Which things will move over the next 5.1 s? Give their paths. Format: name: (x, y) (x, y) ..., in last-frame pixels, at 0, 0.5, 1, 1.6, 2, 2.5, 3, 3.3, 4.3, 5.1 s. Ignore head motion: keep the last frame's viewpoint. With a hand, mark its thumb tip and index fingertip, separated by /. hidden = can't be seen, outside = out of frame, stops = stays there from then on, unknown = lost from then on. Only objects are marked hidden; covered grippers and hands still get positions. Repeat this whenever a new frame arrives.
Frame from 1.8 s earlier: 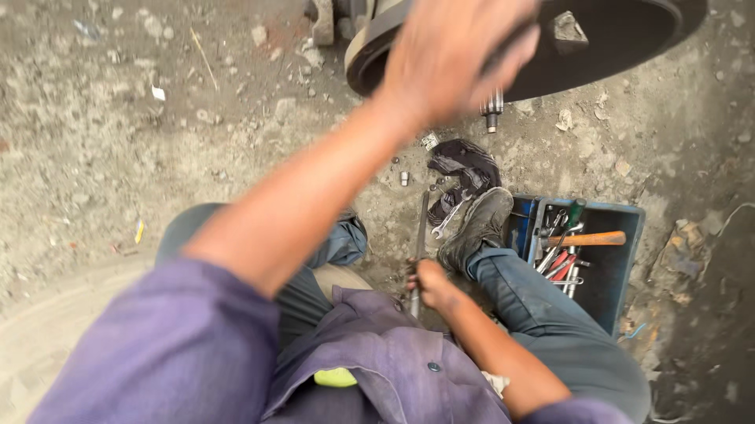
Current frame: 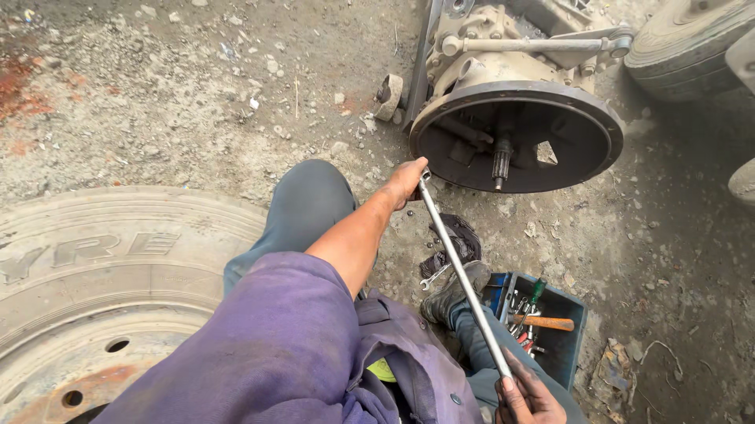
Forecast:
long L-shaped steel socket wrench: (465, 280) (464, 267) (514, 271) (469, 254) (460, 260) (473, 220) (473, 212) (467, 212) (461, 218) (457, 228)
small steel socket: (423, 175) (441, 167) (466, 156) (460, 164) (464, 172) hidden hidden hidden hidden hidden
left hand: (423, 159)/(425, 171) (446, 199)/(446, 209) (480, 155)/(471, 166) (468, 168)/(456, 155) (448, 237)/(438, 226) (449, 250)/(437, 245) (451, 252)/(438, 249) (462, 257)/(447, 256) (447, 203)/(437, 214) (477, 141)/(475, 154)

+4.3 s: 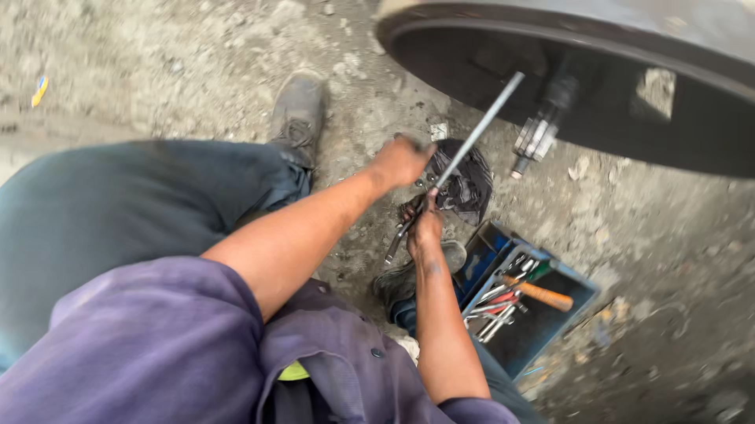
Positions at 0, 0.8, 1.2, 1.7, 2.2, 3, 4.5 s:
long L-shaped steel socket wrench: (453, 167) (439, 182) (461, 168) (466, 173) (459, 164) (385, 202) (382, 147)
left hand: (433, 148)/(417, 154) (528, 54)/(519, 71) (436, 185)/(418, 196) (421, 272)/(410, 256) (419, 260)/(410, 242) (378, 274)/(376, 251) (375, 257)/(352, 240)
right hand: (435, 192)/(419, 206) (429, 196)/(414, 213) (446, 199)/(428, 215) (447, 197)/(431, 212) (435, 210)/(416, 215) (403, 217)/(384, 229) (388, 199)/(373, 206)

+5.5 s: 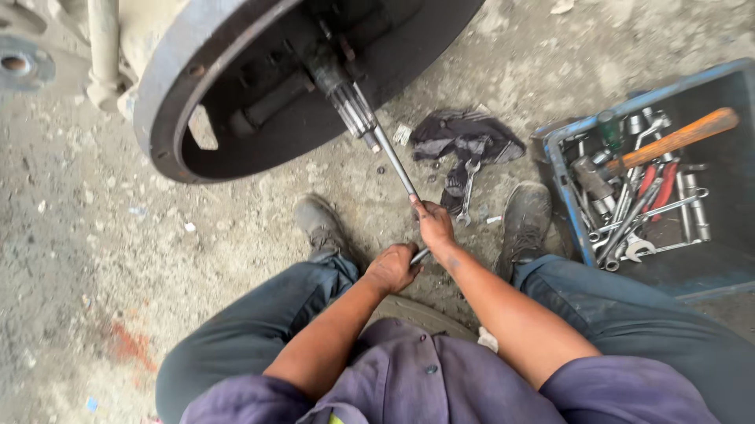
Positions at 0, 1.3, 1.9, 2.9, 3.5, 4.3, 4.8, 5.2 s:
long L-shaped steel socket wrench: (403, 177) (400, 160) stops
silver combination spanner: (468, 192) (465, 184) hidden (261, 406) (242, 299) outside hidden hidden
dark striped rag: (465, 144) (465, 144) (478, 278) (434, 179) (434, 179) (434, 179) hidden hidden
left hand: (423, 268)/(414, 255) (395, 262)/(384, 251) (462, 330)/(443, 305) (144, 412)/(191, 397) (118, 331)/(166, 304) outside outside outside
right hand: (409, 196)/(417, 219) (455, 201)/(470, 200) (500, 303)/(512, 283) outside (274, 355)/(278, 325) outside outside outside

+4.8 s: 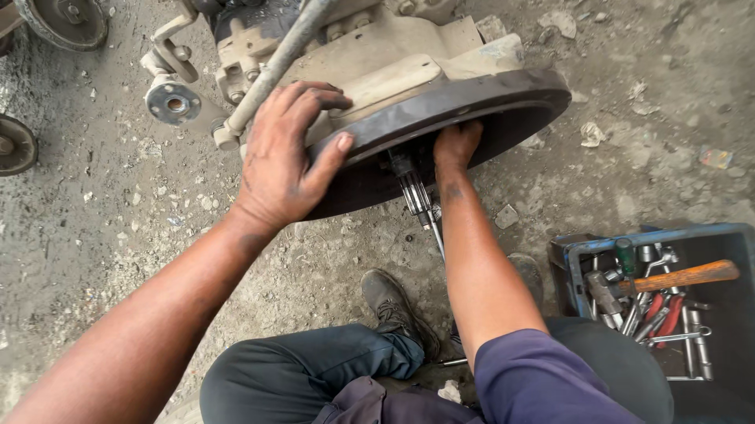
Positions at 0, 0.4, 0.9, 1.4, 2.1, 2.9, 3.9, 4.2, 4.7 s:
left hand: (351, 134)/(341, 102) (363, 125)/(355, 103) (364, 116)/(353, 95) (348, 138)/(337, 101) (364, 140)/(361, 112) (371, 139)/(367, 112) (371, 135)/(366, 110) (363, 136)/(360, 109) (369, 153)/(349, 125)
right hand: (453, 110)/(457, 105) (457, 106)/(459, 91) (443, 105)/(444, 93) (441, 94)/(448, 81) (456, 97)/(459, 90) (455, 111)/(461, 99) (453, 104)/(457, 98) (465, 103)/(454, 100) (471, 100)/(445, 94)

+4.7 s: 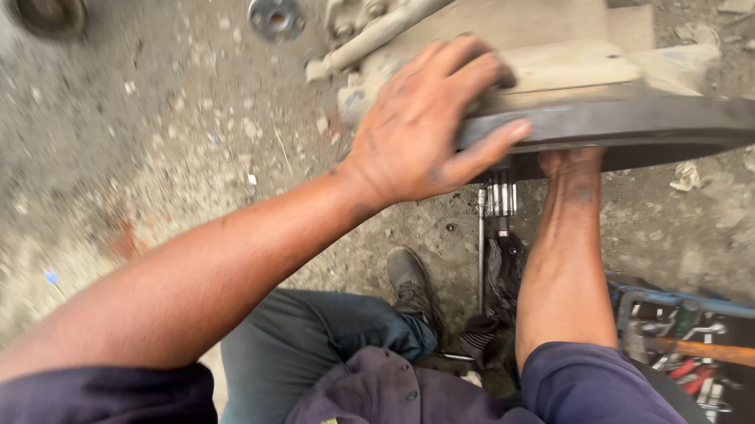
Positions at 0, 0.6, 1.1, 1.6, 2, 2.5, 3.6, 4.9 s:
left hand: (522, 131)/(501, 83) (518, 132)/(485, 60) (506, 139)/(480, 72) (516, 138)/(513, 100) (542, 132)/(515, 89) (544, 132)/(524, 88) (538, 130)/(531, 85) (529, 101)/(523, 56)
right hand: (612, 79)/(571, 63) (531, 82)/(487, 51) (505, 89)/(519, 58) (547, 113)/(569, 96) (566, 110)/(589, 96) (566, 109)/(583, 95) (564, 112)/(575, 96) (550, 89)/(554, 99)

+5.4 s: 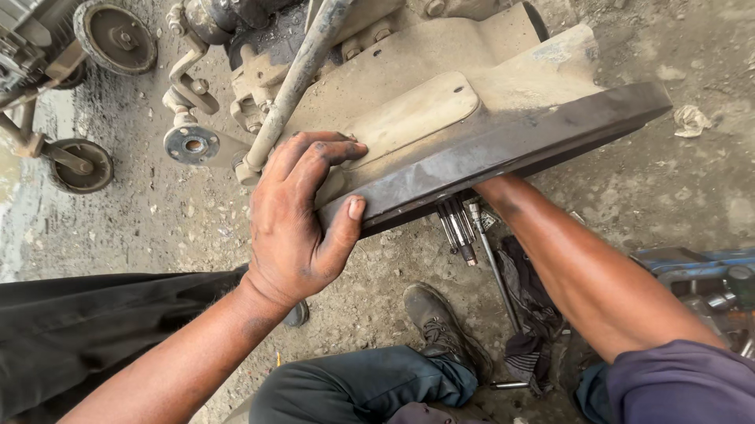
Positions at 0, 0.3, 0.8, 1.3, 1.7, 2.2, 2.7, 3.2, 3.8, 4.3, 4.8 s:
left hand: (361, 198)/(352, 156) (376, 212)/(365, 174) (328, 245)/(320, 211) (320, 276)/(288, 238) (335, 266)/(325, 228) (353, 251)/(333, 218) (354, 293)/(327, 261) (457, 256)/(468, 244) (472, 136)/(493, 133) (507, 134)/(536, 137) (424, 142)/(462, 160)
right hand: (433, 125)/(434, 116) (423, 143)/(428, 119) (464, 166)/(464, 153) (490, 177)/(487, 166) (488, 168)/(474, 158) (482, 165)/(463, 151) (468, 155)/(471, 126) (484, 149)/(473, 137) (524, 162)/(511, 145) (716, 323)/(695, 283) outside

